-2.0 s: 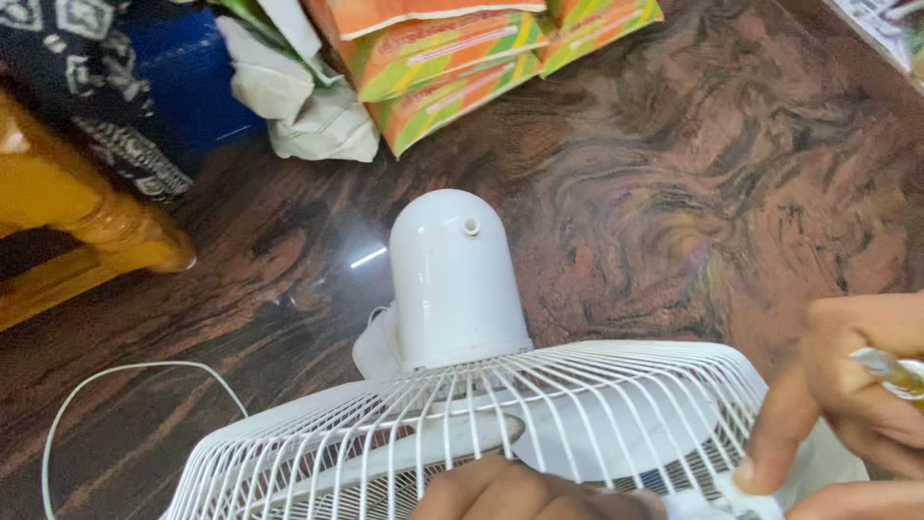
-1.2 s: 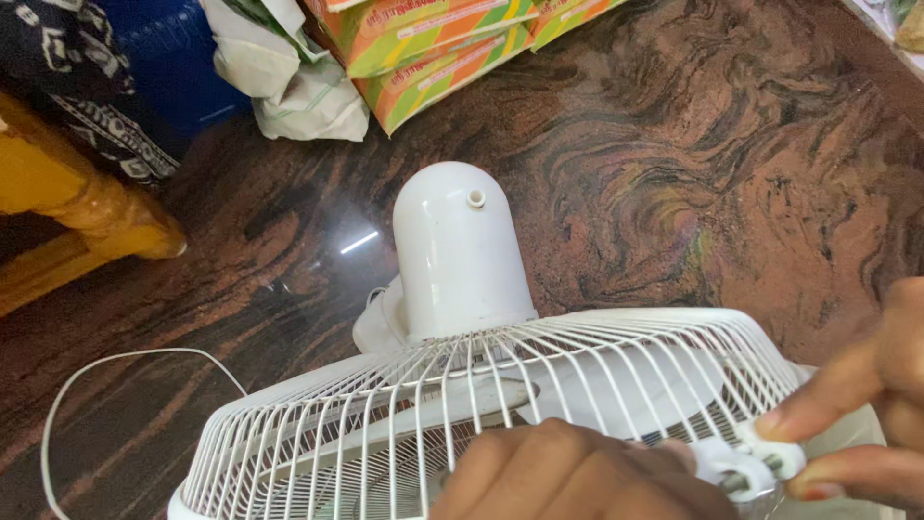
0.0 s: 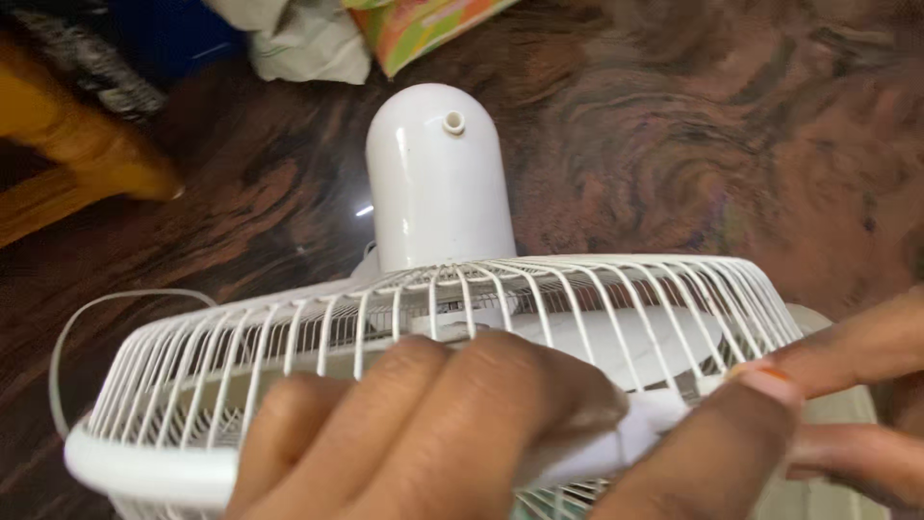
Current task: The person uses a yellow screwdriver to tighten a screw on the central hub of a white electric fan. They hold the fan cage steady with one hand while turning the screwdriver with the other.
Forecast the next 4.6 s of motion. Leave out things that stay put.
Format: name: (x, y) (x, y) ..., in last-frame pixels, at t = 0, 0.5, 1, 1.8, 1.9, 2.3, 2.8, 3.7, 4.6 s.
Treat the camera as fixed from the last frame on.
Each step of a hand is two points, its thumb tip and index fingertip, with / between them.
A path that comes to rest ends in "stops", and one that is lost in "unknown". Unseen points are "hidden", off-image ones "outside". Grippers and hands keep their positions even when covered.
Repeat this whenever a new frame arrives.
yellow screwdriver: hidden (821, 270) (725, 301) (726, 348) (720, 350) (698, 363) (707, 355) (664, 322) (783, 336)
white electric fan: (448, 311) (635, 339) (610, 369) (697, 432) (700, 433) (665, 416) (675, 416) (674, 416) (713, 443)
metal screw: hidden hidden (536, 360) (464, 405) (471, 416) (465, 454) (480, 438) (442, 437) (529, 428)
left hand: (645, 421)/(685, 371) (569, 308)/(615, 236) (525, 376)/(530, 300) (623, 498)/(640, 423) (631, 499)/(651, 423) (608, 499)/(603, 422) (608, 486)/(616, 413) (608, 502)/(629, 436) (646, 509)/(667, 432)
right hand: (805, 397)/(767, 335) (786, 304)/(727, 189) (727, 338)/(675, 287) (751, 361)/(650, 303) (708, 367)/(610, 309) (768, 380)/(671, 328) (758, 353)/(666, 313) (672, 379)/(599, 353) (706, 409)/(626, 304)

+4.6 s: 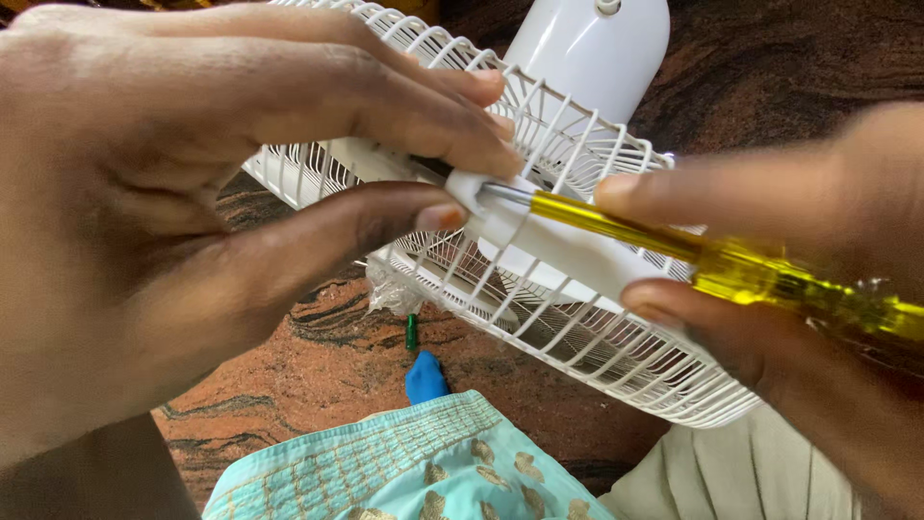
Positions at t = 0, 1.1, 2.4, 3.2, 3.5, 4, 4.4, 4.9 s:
yellow screwdriver: (736, 272) (721, 235) (837, 269) (702, 289) (702, 263) (686, 306) (706, 287) (555, 214)
white electric fan: (534, 217) (519, 234) (538, 226) (548, 237) stops
metal screw: (433, 168) (420, 162) (422, 165) (410, 156) (423, 159) (420, 164) (432, 169) (420, 147)
left hand: (446, 221)/(490, 156) (435, 209)/(480, 148) (438, 219)/(488, 155) (429, 207)/(477, 148) (434, 217)/(480, 147) (431, 217)/(476, 147) (424, 218)/(478, 149) (441, 213)/(483, 146)
right hand: (604, 289)/(602, 164) (597, 335)/(579, 252) (731, 286)/(646, 236) (615, 278)/(605, 232) (634, 299)/(665, 215) (637, 276)/(647, 262) (593, 312)/(645, 233) (660, 286)/(672, 275)

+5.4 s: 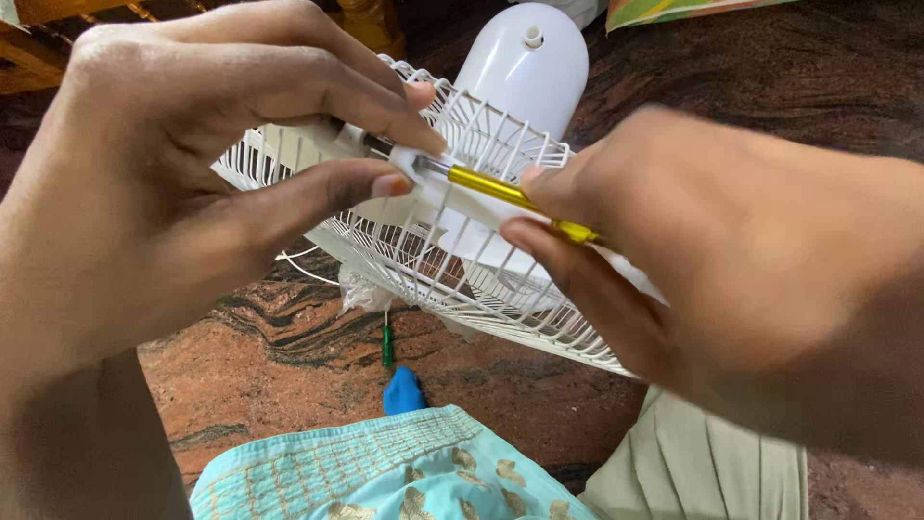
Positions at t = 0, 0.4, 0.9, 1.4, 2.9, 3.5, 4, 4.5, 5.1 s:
yellow screwdriver: (570, 227) (590, 213) (590, 223) (498, 184) (582, 243) (602, 245) (501, 205) (497, 204) (513, 195)
metal screw: (377, 144) (383, 146) (382, 141) (376, 144) (379, 162) (390, 170) (384, 159) stops
left hand: (388, 186)/(415, 130) (395, 188)/(415, 137) (390, 180)/(416, 126) (390, 184)/(412, 136) (345, 181)/(345, 120) (351, 184)/(353, 138) (352, 175)/(356, 126) stops
right hand: (513, 252)/(537, 188) (555, 255)/(587, 219) (523, 269)/(545, 213) (533, 251)/(571, 180) (547, 285)/(559, 242) (532, 215)/(564, 226) (588, 263)/(590, 189) (568, 222)/(550, 261) (565, 256)/(569, 175)

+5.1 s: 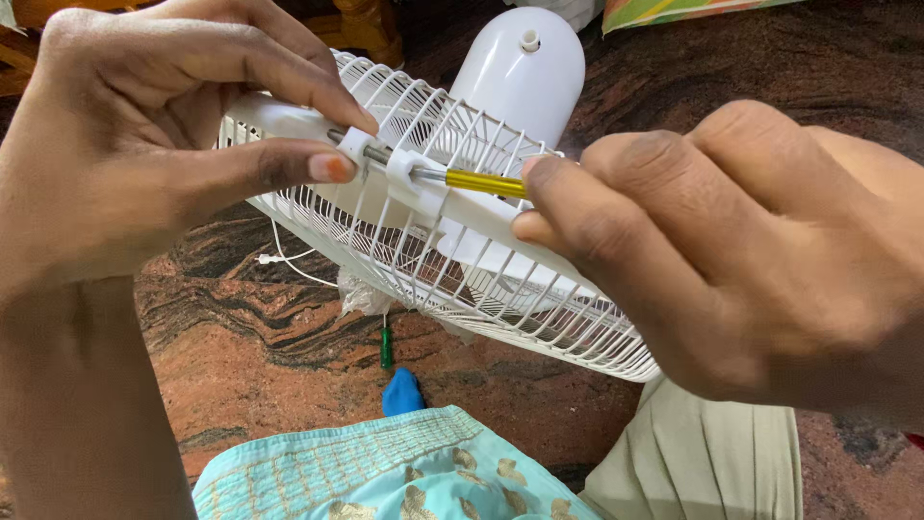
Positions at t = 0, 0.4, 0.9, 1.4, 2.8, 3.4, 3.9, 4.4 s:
yellow screwdriver: (498, 185) (597, 209) (592, 222) (586, 215) (592, 232) (577, 233) (586, 226) (599, 229)
left hand: (342, 164)/(346, 120) (348, 175)/(363, 117) (344, 200)/(367, 135) (346, 189)/(362, 125) (387, 209)/(384, 136) (380, 201)/(379, 137) (370, 203)/(380, 133) (363, 197)/(373, 126)
right hand: (549, 244)/(550, 165) (570, 280)/(542, 192) (585, 293)/(546, 201) (573, 286)/(534, 196) (585, 290)/(523, 218) (563, 282)/(512, 227) (564, 278)/(529, 202) (577, 295)/(533, 194)

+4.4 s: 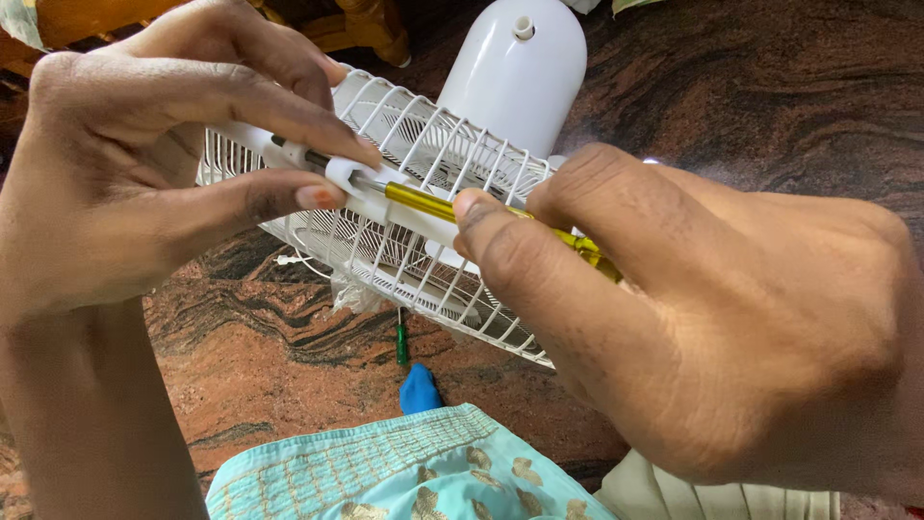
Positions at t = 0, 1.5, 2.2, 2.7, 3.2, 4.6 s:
yellow screwdriver: (563, 240) (512, 245) (510, 235) (508, 273) (549, 248) (571, 216)
white electric fan: (433, 202) (434, 203) (431, 201) (432, 225) (404, 239) (395, 260)
metal screw: (315, 159) (316, 163) (312, 163) (326, 182) (339, 186) (373, 171)
left hand: (332, 210)/(336, 138) (330, 205)/(337, 142) (331, 203)/(335, 138) (339, 232)/(340, 158) (351, 241)/(353, 164) (351, 238)/(352, 153)
right hand: (546, 308)/(490, 206) (483, 279)/(514, 226) (463, 274)/(497, 213) (521, 244)/(527, 276) (492, 278)/(500, 229) (523, 255)/(540, 226)

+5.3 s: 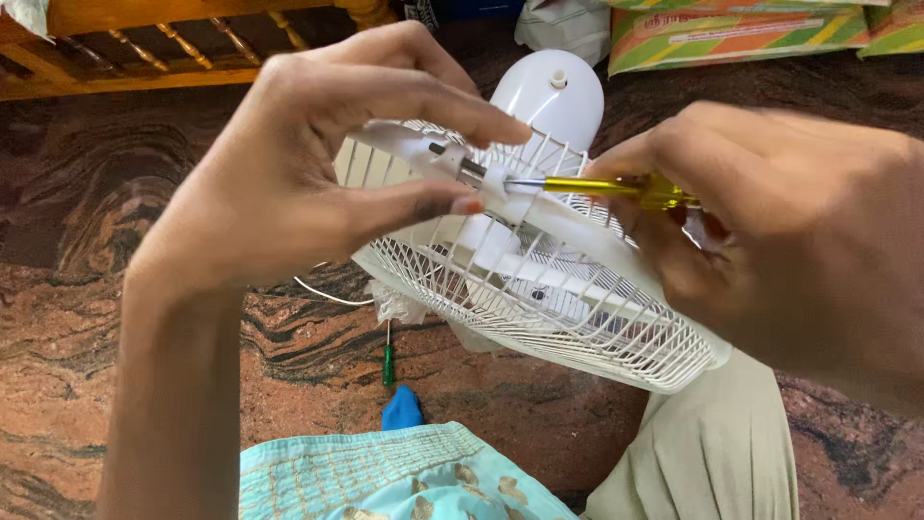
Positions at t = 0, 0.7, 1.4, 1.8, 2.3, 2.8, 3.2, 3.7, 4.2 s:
yellow screwdriver: (657, 192) (623, 190) (672, 221) (652, 208) (632, 197) (669, 273) (657, 263) (637, 257) (584, 270)
white electric fan: (520, 231) (450, 232) (455, 215) (455, 218) (449, 194) (489, 180) (536, 193) (538, 202) (533, 210)
metal screw: (471, 169) (456, 181) (428, 173) (441, 172) (457, 176) (455, 145) (460, 158) (477, 148) (474, 156)
left hand: (476, 220)/(507, 133) (404, 171)/(402, 147) (361, 146)/(352, 120) (360, 166)/(357, 136) (389, 166)/(395, 96) (402, 134)/(420, 68) (477, 184)/(495, 139) (459, 195)/(481, 152) (443, 202)/(473, 161)
right hand: (622, 217)/(602, 166) (547, 217)/(545, 186) (598, 249)/(599, 212) (564, 249)/(576, 208) (558, 248)/(576, 178) (641, 303)/(643, 237) (576, 269)/(595, 221) (599, 263)/(606, 234) (615, 248)/(605, 247)

